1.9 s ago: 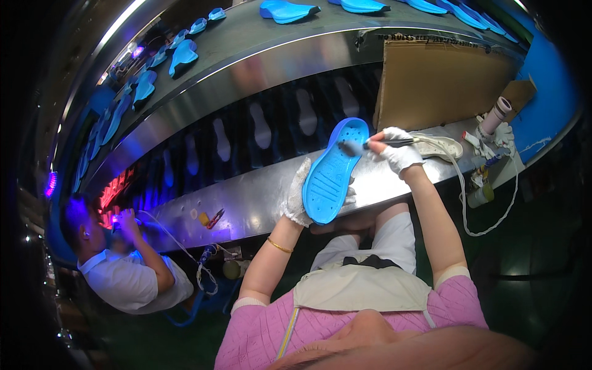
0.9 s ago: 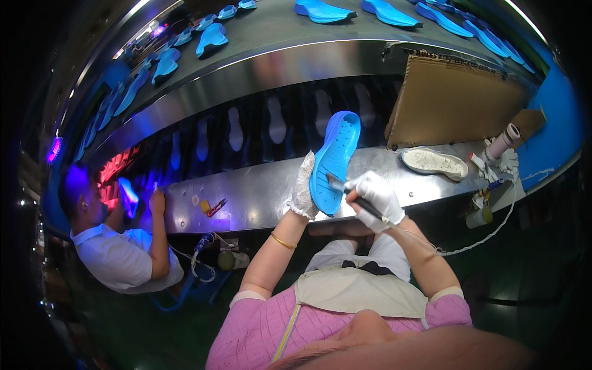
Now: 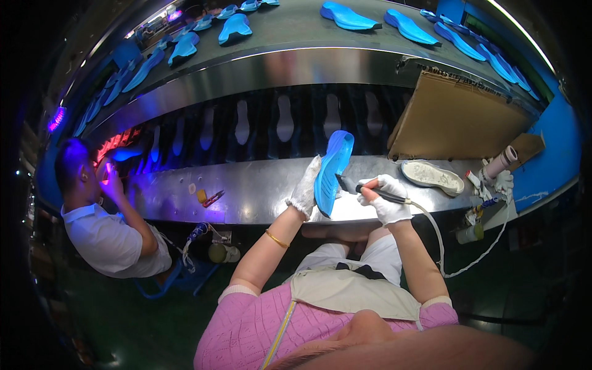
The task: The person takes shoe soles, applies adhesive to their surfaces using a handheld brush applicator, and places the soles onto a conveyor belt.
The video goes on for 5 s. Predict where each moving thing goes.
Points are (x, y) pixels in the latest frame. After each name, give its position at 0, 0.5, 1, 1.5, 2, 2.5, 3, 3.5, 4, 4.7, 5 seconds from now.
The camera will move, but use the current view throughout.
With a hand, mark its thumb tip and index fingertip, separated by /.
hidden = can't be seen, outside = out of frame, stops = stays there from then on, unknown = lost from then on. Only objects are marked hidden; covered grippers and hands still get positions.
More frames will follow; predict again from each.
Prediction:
adhesive brush applicator with hose: (375, 192) (363, 192) (398, 191) (386, 205) (388, 212) (391, 226) (369, 200) (342, 218) (359, 219) (355, 209) (362, 206)
blue shoe sole: (333, 173) (346, 173) (288, 16) (306, 16) stops
blue shoe sole: (235, 28) (235, 28) (235, 28) (243, 25) (241, 100) (319, 241) (347, 221) (325, 219) (323, 227) (303, 174) (301, 169)
left hand: (318, 158)/(334, 161) (320, 163)/(343, 167) (310, 43)/(318, 32) (238, 45)/(235, 38) (149, 46)/(174, 53) (296, 194)/(336, 204) (308, 189)/(346, 188) (295, 185)/(327, 183) (300, 208)/(335, 210) (271, 177)/(326, 162) (265, 178)/(322, 152)
right hand: (362, 194)/(364, 192) (370, 192)/(368, 189) (394, 187)/(399, 183) (371, 206)/(377, 199) (376, 213)/(382, 206) (376, 226)/(382, 220) (356, 198)/(363, 196) (336, 219)/(343, 213) (349, 223)/(353, 218) (344, 213)/(345, 209) (351, 209)/(356, 201)

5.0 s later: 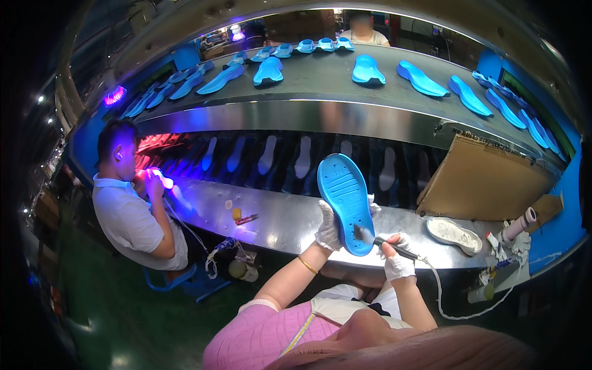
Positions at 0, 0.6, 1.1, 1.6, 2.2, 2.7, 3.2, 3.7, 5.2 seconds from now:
adhesive brush applicator with hose: (390, 246) (382, 252) (387, 249) (394, 243) (402, 230) (379, 252) (379, 250) (391, 250) (373, 251)
blue shoe sole: (347, 203) (377, 212) (370, 219) (365, 218) (366, 242) (365, 234) (356, 225) (374, 215) (379, 199)
left hand: (315, 205)/(366, 193) (361, 208)/(382, 206) (376, 200)/(376, 210) (369, 196)/(371, 209) (357, 224)/(380, 231) (349, 215)/(372, 220) (339, 204)/(365, 210) (346, 213)/(376, 217) (351, 183)/(378, 196)
right hand: (380, 247)/(386, 241) (372, 259)/(372, 255) (376, 253)/(377, 250) (385, 248)/(387, 246) (395, 227)/(402, 225) (373, 250)/(378, 244) (371, 253)/(373, 249) (381, 252)/(386, 247) (368, 256)/(369, 251)

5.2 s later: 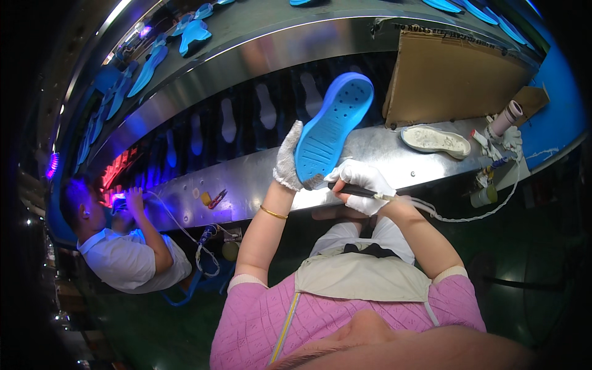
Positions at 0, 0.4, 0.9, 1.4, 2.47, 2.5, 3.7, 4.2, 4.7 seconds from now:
adhesive brush applicator with hose: (347, 189) (353, 176) (377, 168) (358, 176) (354, 179) (352, 183) (371, 186) (395, 163) (406, 160)
blue shoe sole: (331, 129) (351, 150) (345, 149) (333, 137) (326, 154) (325, 154) (329, 160) (318, 124) (267, 2)
left hand: (296, 122)/(332, 125) (330, 130)/(346, 147) (323, 128)/(348, 141) (301, 139)/(336, 136) (293, 153)/(326, 148) (293, 153)/(326, 149) (314, 144)/(328, 144) (284, 116)/(318, 107) (254, 9)/(269, 0)
right hand: (343, 195)/(342, 190) (348, 186)/(345, 179) (365, 179)/(365, 171) (341, 185)/(343, 178) (348, 184)/(349, 174) (350, 185)/(351, 174) (359, 190)/(362, 186) (397, 155)/(395, 156) (408, 151)/(403, 152)

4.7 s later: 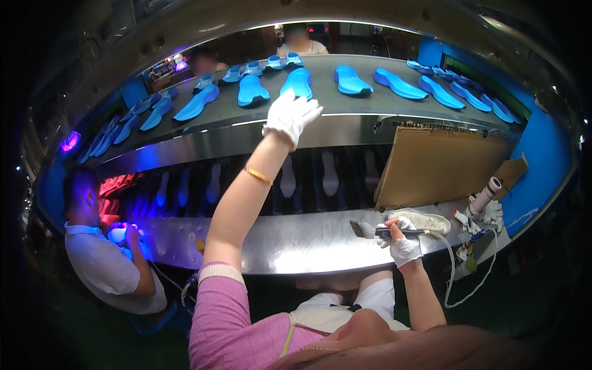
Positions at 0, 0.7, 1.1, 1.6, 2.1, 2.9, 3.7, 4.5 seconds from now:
adhesive brush applicator with hose: (390, 232) (376, 236) (369, 245) (350, 240) (337, 253) (348, 272) (342, 263) (340, 267)
blue shoe sole: (252, 90) (244, 109) (280, 270) (321, 266) (320, 265) (316, 261) (285, 217) (325, 233)
left hand: (291, 92)/(302, 86) (232, 115)/(227, 110) (255, 201)/(274, 226) (284, 235)/(317, 230) (286, 234)/(321, 233) (288, 249)/(325, 250) (250, 227)/(303, 201) (329, 211)/(331, 221)
right hand: (392, 225)/(388, 226) (365, 240)/(370, 233) (360, 246)/(364, 240) (337, 241)/(344, 236) (329, 259)/(332, 246) (337, 273)/(337, 272) (331, 266)/(332, 261) (337, 275)/(334, 270)

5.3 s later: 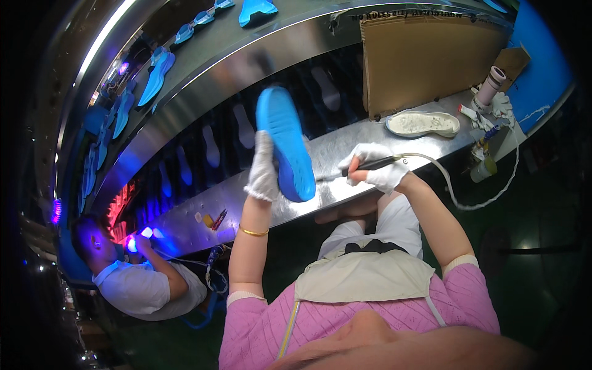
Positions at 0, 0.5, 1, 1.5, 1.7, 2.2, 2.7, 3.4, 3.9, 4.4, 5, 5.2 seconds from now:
adhesive brush applicator with hose: (363, 166) (359, 160) (341, 204) (356, 176) (351, 185) (344, 193) (343, 192) (338, 189) (355, 166) (359, 154) (368, 150) (365, 132)
blue shoe sole: (286, 144) (327, 186) (313, 178) (306, 170) (308, 156) (291, 146) (291, 140) (325, 155) (330, 160) (321, 161) (309, 155) (307, 149)
left hand: (253, 134)/(289, 130) (298, 172)/(329, 162) (286, 166)/(316, 153) (265, 168)/(307, 147) (273, 173)/(313, 150) (264, 167)/(299, 140) (260, 151)/(302, 131) (297, 136)/(321, 146) (306, 139)/(333, 152) (293, 155)/(330, 155) (285, 162)/(311, 152) (279, 157)/(302, 140)
right hand: (353, 180)/(353, 173) (346, 163)/(351, 156) (336, 204)/(334, 194) (345, 183)/(347, 177) (338, 192)/(342, 185) (332, 197)/(333, 191) (335, 202)/(334, 195) (336, 201)/(330, 195) (347, 185)/(343, 178) (348, 161)/(350, 156) (357, 155)/(356, 152) (360, 139)/(357, 136)

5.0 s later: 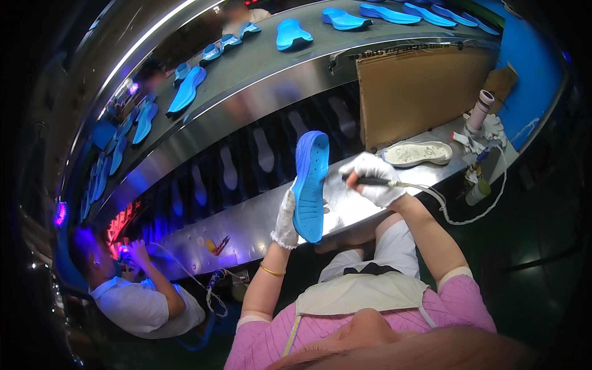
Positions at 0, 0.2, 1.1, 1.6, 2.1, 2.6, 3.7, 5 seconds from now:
adhesive brush applicator with hose: (363, 180) (360, 164) (368, 186) (365, 192) (370, 198) (341, 200) (353, 236) (338, 224)
blue shoe sole: (310, 186) (308, 180) (232, 64) stops
blue shoe sole: (187, 91) (187, 91) (188, 81) (167, 119) (297, 248) (328, 226) (314, 224) (300, 190)
left hand: (288, 191)/(311, 183) (283, 187)/(303, 172) (191, 99)/(185, 83) (141, 136)/(150, 135) (263, 208)/(300, 197) (290, 208)/(321, 194) (286, 220)/(328, 211) (291, 172)/(313, 179)
right hand: (353, 185)/(352, 182) (355, 171)/(352, 168) (359, 194)/(362, 186) (357, 199)/(358, 191) (357, 203)/(361, 196) (328, 207)/(333, 198) (344, 239)/(344, 235) (340, 234)/(334, 230)

